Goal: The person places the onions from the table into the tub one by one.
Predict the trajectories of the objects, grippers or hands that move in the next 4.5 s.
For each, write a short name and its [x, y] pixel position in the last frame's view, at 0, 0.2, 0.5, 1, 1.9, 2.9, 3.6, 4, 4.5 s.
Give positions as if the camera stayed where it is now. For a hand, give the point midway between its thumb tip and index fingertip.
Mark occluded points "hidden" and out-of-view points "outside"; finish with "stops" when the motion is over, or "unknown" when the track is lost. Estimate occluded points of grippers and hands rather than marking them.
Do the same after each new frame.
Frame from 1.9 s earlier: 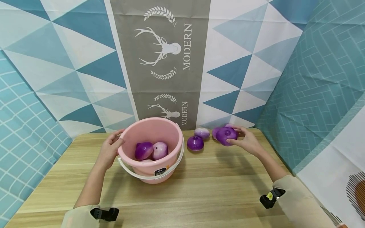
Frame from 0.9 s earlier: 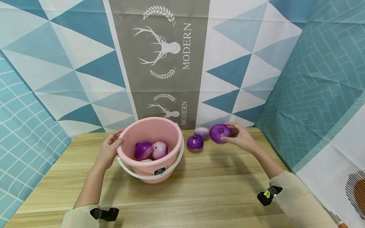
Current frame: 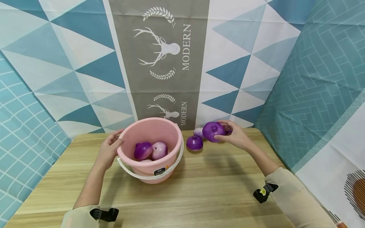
purple onion: [213, 132] [212, 131] [208, 129] [203, 128] [189, 125] [174, 125] [166, 126] [162, 127] [157, 130]
right hand: [213, 130] [212, 128] [209, 127] [204, 126] [189, 123] [174, 123] [164, 123] [160, 125] [155, 127]

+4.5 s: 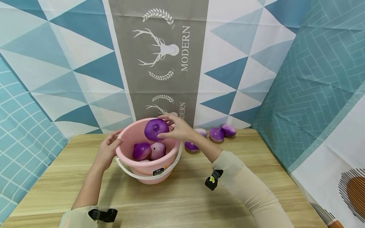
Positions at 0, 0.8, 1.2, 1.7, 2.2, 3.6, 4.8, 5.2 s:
purple onion: [156, 130] [152, 132] [149, 133] [146, 134] [148, 134] [160, 151] stops
right hand: [154, 128] [149, 130] [147, 131] [144, 132] [145, 131] [163, 120] [190, 125] [194, 130]

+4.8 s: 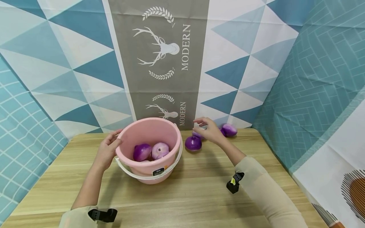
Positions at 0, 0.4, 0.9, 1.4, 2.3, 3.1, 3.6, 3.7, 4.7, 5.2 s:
purple onion: [193, 143] [193, 143] [193, 143] [193, 143] [193, 143] [192, 143] [193, 143] [194, 143] [197, 140] [200, 137]
right hand: [190, 125] [195, 130] [198, 136] [197, 140] [194, 142] [193, 143] [193, 143] [193, 143] [197, 140] [200, 137]

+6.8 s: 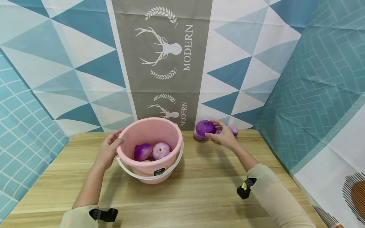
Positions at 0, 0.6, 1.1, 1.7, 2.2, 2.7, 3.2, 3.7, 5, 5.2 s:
purple onion: [205, 129] [205, 125] [204, 122] [199, 121] [194, 120] [187, 120] [181, 120] [176, 121] [162, 125] [160, 126]
right hand: [205, 128] [205, 124] [203, 121] [199, 120] [193, 119] [187, 119] [181, 118] [176, 119] [160, 124] [159, 125]

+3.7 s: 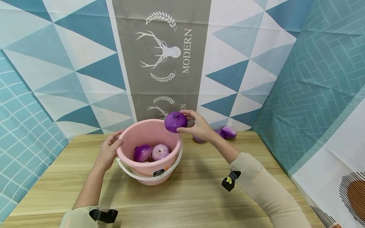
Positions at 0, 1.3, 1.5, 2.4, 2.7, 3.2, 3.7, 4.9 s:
purple onion: [176, 122] [162, 126] [160, 127] [155, 129] [154, 129] [151, 129] [151, 129] [156, 144]
right hand: [175, 121] [160, 126] [159, 126] [154, 128] [152, 128] [150, 127] stops

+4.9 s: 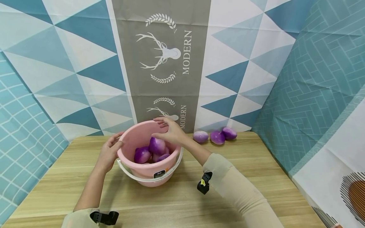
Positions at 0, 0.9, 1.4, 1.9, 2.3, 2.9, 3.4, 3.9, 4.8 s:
right hand: [149, 128] [168, 122] [186, 120] [207, 121] [216, 125] [220, 132] [219, 136] [219, 137] [215, 138]

